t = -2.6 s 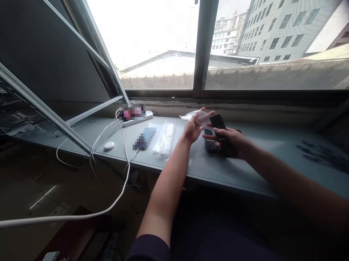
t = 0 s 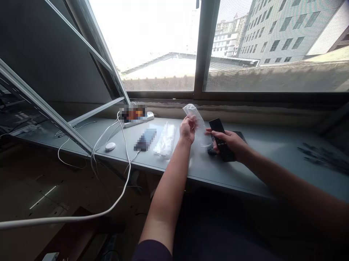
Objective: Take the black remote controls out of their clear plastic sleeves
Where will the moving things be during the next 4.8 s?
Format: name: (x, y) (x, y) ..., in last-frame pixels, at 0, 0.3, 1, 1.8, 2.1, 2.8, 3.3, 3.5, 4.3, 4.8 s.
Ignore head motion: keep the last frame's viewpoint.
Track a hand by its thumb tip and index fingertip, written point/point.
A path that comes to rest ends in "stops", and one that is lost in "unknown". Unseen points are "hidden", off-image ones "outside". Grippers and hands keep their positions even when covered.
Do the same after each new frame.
clear plastic sleeve: (196, 122) (197, 121) (204, 127) (197, 123) (199, 122) (199, 125) (201, 130) (192, 123) (177, 133) (169, 138)
left hand: (193, 119)/(192, 114) (198, 117)/(196, 110) (202, 116)/(207, 112) (197, 123)/(197, 114) (202, 119)/(202, 111) (199, 115)/(204, 109) (204, 122)/(201, 120) (195, 117)/(190, 110) (189, 115)/(187, 113) (210, 115)/(213, 117)
right hand: (211, 132)/(206, 131) (212, 131)/(208, 133) (217, 125)/(209, 130) (216, 127)/(209, 131) (212, 130)/(208, 136) (217, 127)/(209, 135) (217, 126)/(211, 130) (218, 126)/(212, 132) (218, 127)/(209, 134) (220, 127)/(212, 129)

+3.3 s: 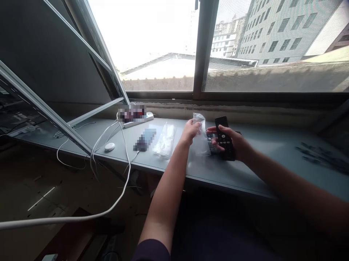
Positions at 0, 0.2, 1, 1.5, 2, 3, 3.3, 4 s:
black remote control: (225, 138) (224, 138) (222, 141) (220, 133) (219, 129) stops
clear plastic sleeve: (200, 130) (191, 123) (175, 133) (167, 138) stops
left hand: (202, 122)/(200, 119) (194, 117)/(189, 110) (188, 115)/(186, 113) (209, 115)/(212, 117) (202, 120)/(208, 125) (204, 122)/(207, 129) (205, 123)/(207, 130) (206, 124)/(208, 126)
right hand: (216, 126)/(209, 130) (216, 125)/(211, 132) (216, 127)/(208, 134) (219, 127)/(210, 129) (219, 121)/(213, 123) (220, 125)/(213, 122) (220, 125)/(212, 123) (219, 125)/(210, 125)

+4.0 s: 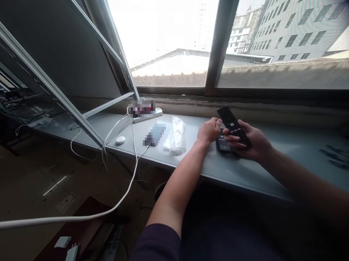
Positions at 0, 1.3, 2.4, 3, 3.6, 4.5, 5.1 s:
black remote control: (233, 127) (230, 129) (220, 132) (213, 138) (214, 140) (213, 143) (214, 143)
left hand: (219, 120)/(221, 123) (217, 121)/(219, 124) (214, 113)/(217, 115) (208, 124)/(208, 125) (212, 125)/(212, 123) (218, 123)/(218, 132) (222, 121)/(221, 132)
right hand: (235, 122)/(226, 121) (225, 136)/(225, 128) (219, 136)/(215, 128) (213, 150)/(208, 142) (212, 152)/(209, 145) (215, 153)/(211, 142) (216, 155)/(211, 139)

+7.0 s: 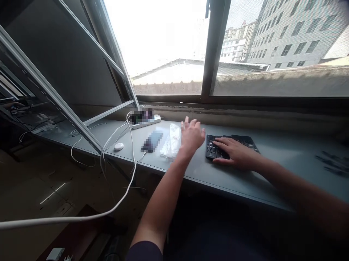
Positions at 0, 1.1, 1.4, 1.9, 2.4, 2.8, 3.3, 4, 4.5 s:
clear plastic sleeve: (174, 139) (175, 130) (176, 130) (179, 126) (209, 127) (208, 126) (208, 121) (201, 123) (206, 124)
left hand: (204, 129)/(201, 123) (182, 134)/(178, 128) (179, 133)/(179, 130) (179, 113)/(181, 111) (203, 120)/(196, 114) (202, 123)/(205, 121) (205, 117)/(208, 119) (209, 121)/(210, 122) (218, 124)/(218, 125)
right hand: (213, 161)/(210, 143) (214, 160)/(210, 142) (214, 160)/(210, 143) (212, 160)/(209, 140) (217, 147)/(212, 130) (217, 146)/(210, 133) (218, 144)/(219, 123) (217, 145)/(213, 129) (217, 146)/(214, 128)

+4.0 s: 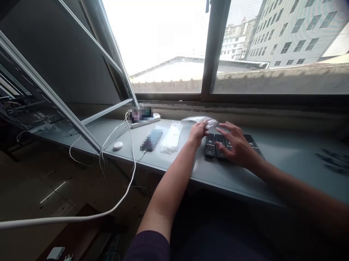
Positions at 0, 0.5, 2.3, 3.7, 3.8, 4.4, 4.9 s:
clear plastic sleeve: (201, 121) (206, 123) (206, 123) (212, 127) (213, 128) (210, 125) (210, 125)
left hand: (209, 119)/(210, 121) (219, 123)/(218, 124) (219, 124)/(217, 125) (217, 123)/(220, 127) (218, 126)/(221, 128) (216, 121)/(219, 126) (216, 122)/(218, 127)
right hand: (217, 144)/(213, 127) (217, 145)/(214, 127) (217, 145)/(213, 130) (219, 141)/(216, 126) (221, 140)/(219, 126) (223, 138)/(220, 123) (220, 140)/(215, 129)

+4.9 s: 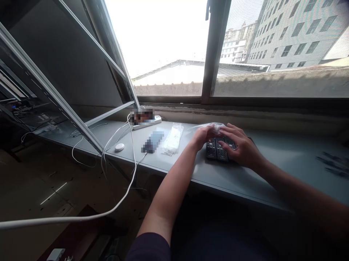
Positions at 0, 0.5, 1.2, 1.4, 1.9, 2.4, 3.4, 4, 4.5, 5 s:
left hand: (216, 124)/(219, 129) (218, 126)/(221, 130) (219, 126)/(222, 130) (217, 124)/(223, 129) (213, 124)/(218, 127) (208, 122)/(210, 124) (194, 121)/(197, 121) (195, 119)/(201, 120) (187, 122)/(195, 118) (180, 123)/(183, 120)
right hand: (220, 142)/(215, 131) (220, 143)/(214, 130) (221, 142)/(215, 129) (221, 142)/(215, 131) (219, 143)/(215, 129) (219, 143)/(215, 131) (218, 145)/(214, 131) (217, 147)/(211, 137) (218, 148)/(210, 139) (217, 149)/(210, 140)

